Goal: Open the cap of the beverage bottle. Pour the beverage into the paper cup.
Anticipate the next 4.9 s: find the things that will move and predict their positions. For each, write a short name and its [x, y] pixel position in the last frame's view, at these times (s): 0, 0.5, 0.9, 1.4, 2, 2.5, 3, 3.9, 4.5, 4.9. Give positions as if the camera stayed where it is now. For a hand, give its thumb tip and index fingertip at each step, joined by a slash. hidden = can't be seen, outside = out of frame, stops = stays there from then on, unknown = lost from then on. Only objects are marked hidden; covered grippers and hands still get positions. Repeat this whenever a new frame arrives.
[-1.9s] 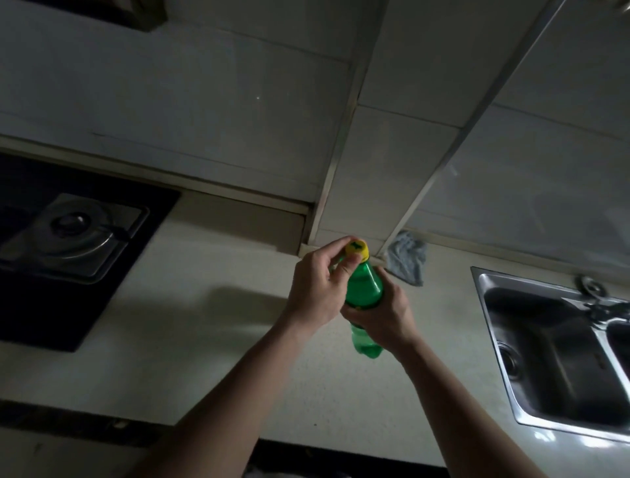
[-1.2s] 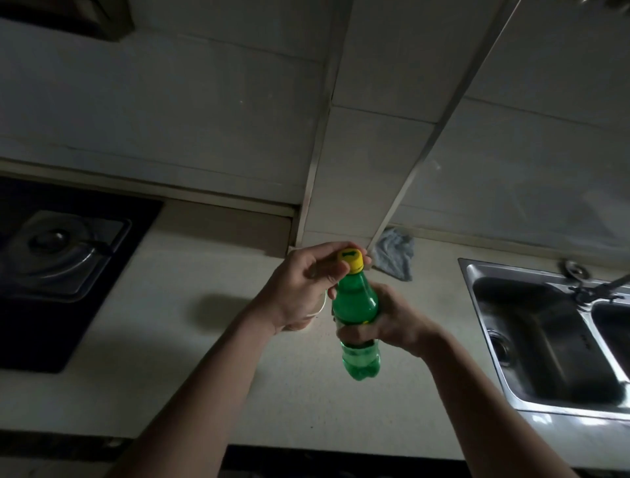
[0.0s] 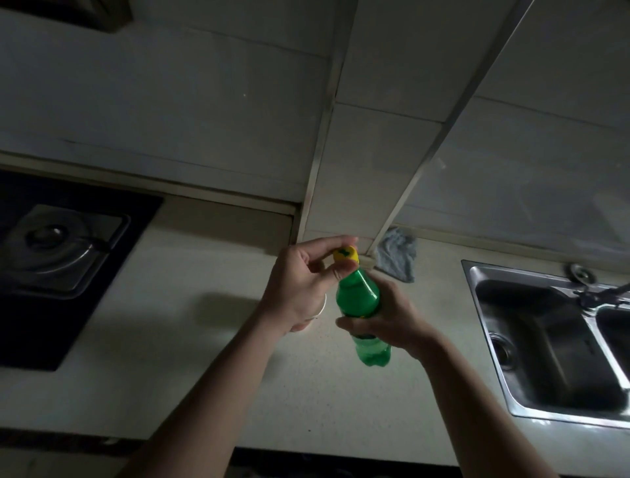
green plastic bottle: [362, 311] [369, 310] [370, 311] [371, 315] [371, 316] [374, 307] [376, 305] [392, 301] [392, 296] [393, 294]
yellow bottle cap: [346, 257] [344, 266] [344, 269] [343, 272] [343, 276] [326, 263] [272, 250] [267, 252] stops
left hand: [356, 265]/[356, 237] [348, 279]/[361, 247] [348, 282]/[359, 257] [355, 294]/[359, 254] [346, 290]/[358, 267] [342, 267]/[327, 259] [280, 263]/[281, 241] [276, 264]/[275, 242] stops
right hand: [338, 321]/[344, 289] [344, 322]/[350, 282] [345, 324]/[352, 287] [347, 327]/[353, 291] [347, 329]/[353, 291] [349, 322]/[356, 285] [355, 322]/[360, 285] [375, 317]/[375, 279] [376, 311]/[375, 272] [376, 309]/[376, 270]

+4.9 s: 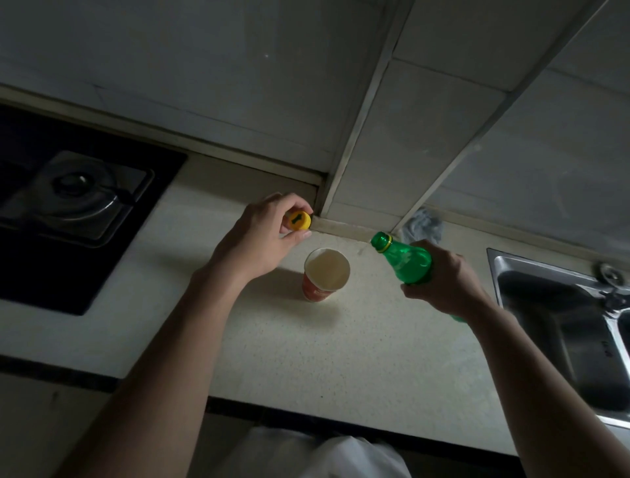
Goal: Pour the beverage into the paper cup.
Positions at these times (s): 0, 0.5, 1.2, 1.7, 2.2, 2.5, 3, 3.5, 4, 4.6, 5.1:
green plastic bottle: [423, 275] [425, 274] [436, 274] [436, 273] [438, 270] [434, 270] [430, 266] [426, 266] [421, 268] stops
yellow bottle cap: [299, 220] [299, 220] [300, 226] [300, 227] [301, 226] [301, 226] [301, 226] [300, 228] [300, 230] stops
left hand: [309, 233]/[307, 210] [309, 234]/[308, 211] [309, 238]/[308, 217] [309, 239]/[308, 217] [311, 237]/[310, 217] [310, 237]/[309, 216] [312, 236]/[310, 217] [309, 239]/[308, 218] [309, 242]/[308, 220] [314, 240]/[314, 219] [315, 243]/[314, 225]
right hand: [405, 288]/[408, 249] [408, 290]/[409, 248] [418, 291]/[418, 249] [419, 291]/[419, 250] [422, 288]/[420, 247] [418, 288]/[417, 245] [412, 284]/[411, 241] [409, 284]/[408, 241] [405, 287]/[402, 243] [403, 287]/[399, 240] [402, 284]/[398, 237]

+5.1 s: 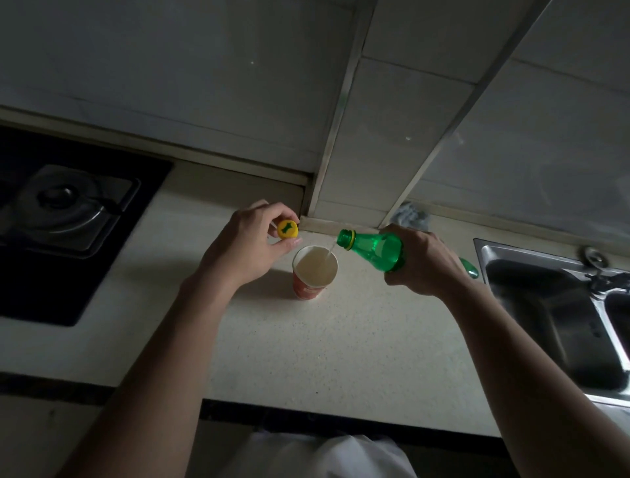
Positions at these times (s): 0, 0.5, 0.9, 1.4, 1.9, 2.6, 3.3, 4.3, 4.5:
yellow bottle cap: [287, 229] [286, 231] [284, 232] [283, 231] [280, 231] [278, 230] [273, 232] stops
left hand: [298, 239]/[296, 222] [296, 242]/[293, 224] [296, 243]/[292, 226] [294, 241]/[291, 225] [293, 242]/[289, 224] [290, 242]/[287, 224] [284, 244]/[282, 225] stops

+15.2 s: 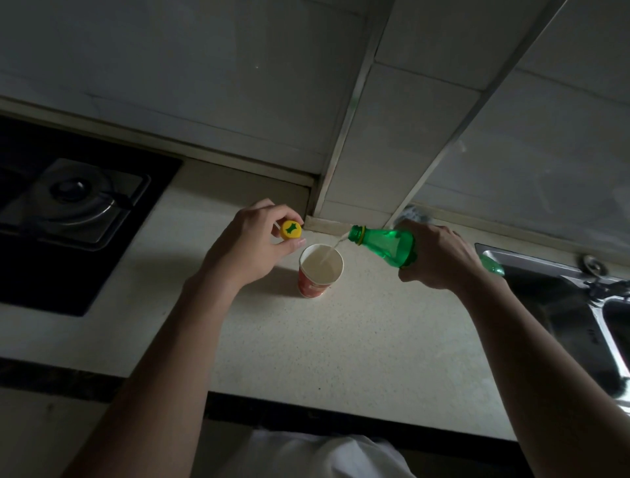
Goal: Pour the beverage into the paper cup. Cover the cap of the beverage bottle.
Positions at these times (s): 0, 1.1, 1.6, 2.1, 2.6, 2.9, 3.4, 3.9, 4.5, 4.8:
green plastic bottle: [416, 251] [417, 269] [408, 276] [414, 271] [427, 258] [423, 261] [413, 264] [405, 264] [406, 268] [405, 273]
yellow bottle cap: [291, 230] [300, 220] [351, 224] [380, 226] [387, 216] [385, 221] [377, 221] [370, 223] stops
left hand: [303, 240]/[300, 223] [309, 225]/[307, 213] [366, 233]/[356, 219] [401, 229]/[378, 226] [409, 223]/[389, 218] [389, 237]/[401, 211] [380, 228]/[381, 212] [368, 236]/[381, 207] [388, 231]/[371, 208] [379, 236]/[374, 224]
right hand: [401, 271]/[395, 225] [390, 274]/[408, 240] [381, 285]/[396, 247] [389, 278]/[402, 241] [399, 270]/[418, 231] [394, 271]/[413, 233] [388, 273]/[404, 236] [381, 276]/[397, 238] [381, 280]/[397, 242] [378, 284]/[391, 243]

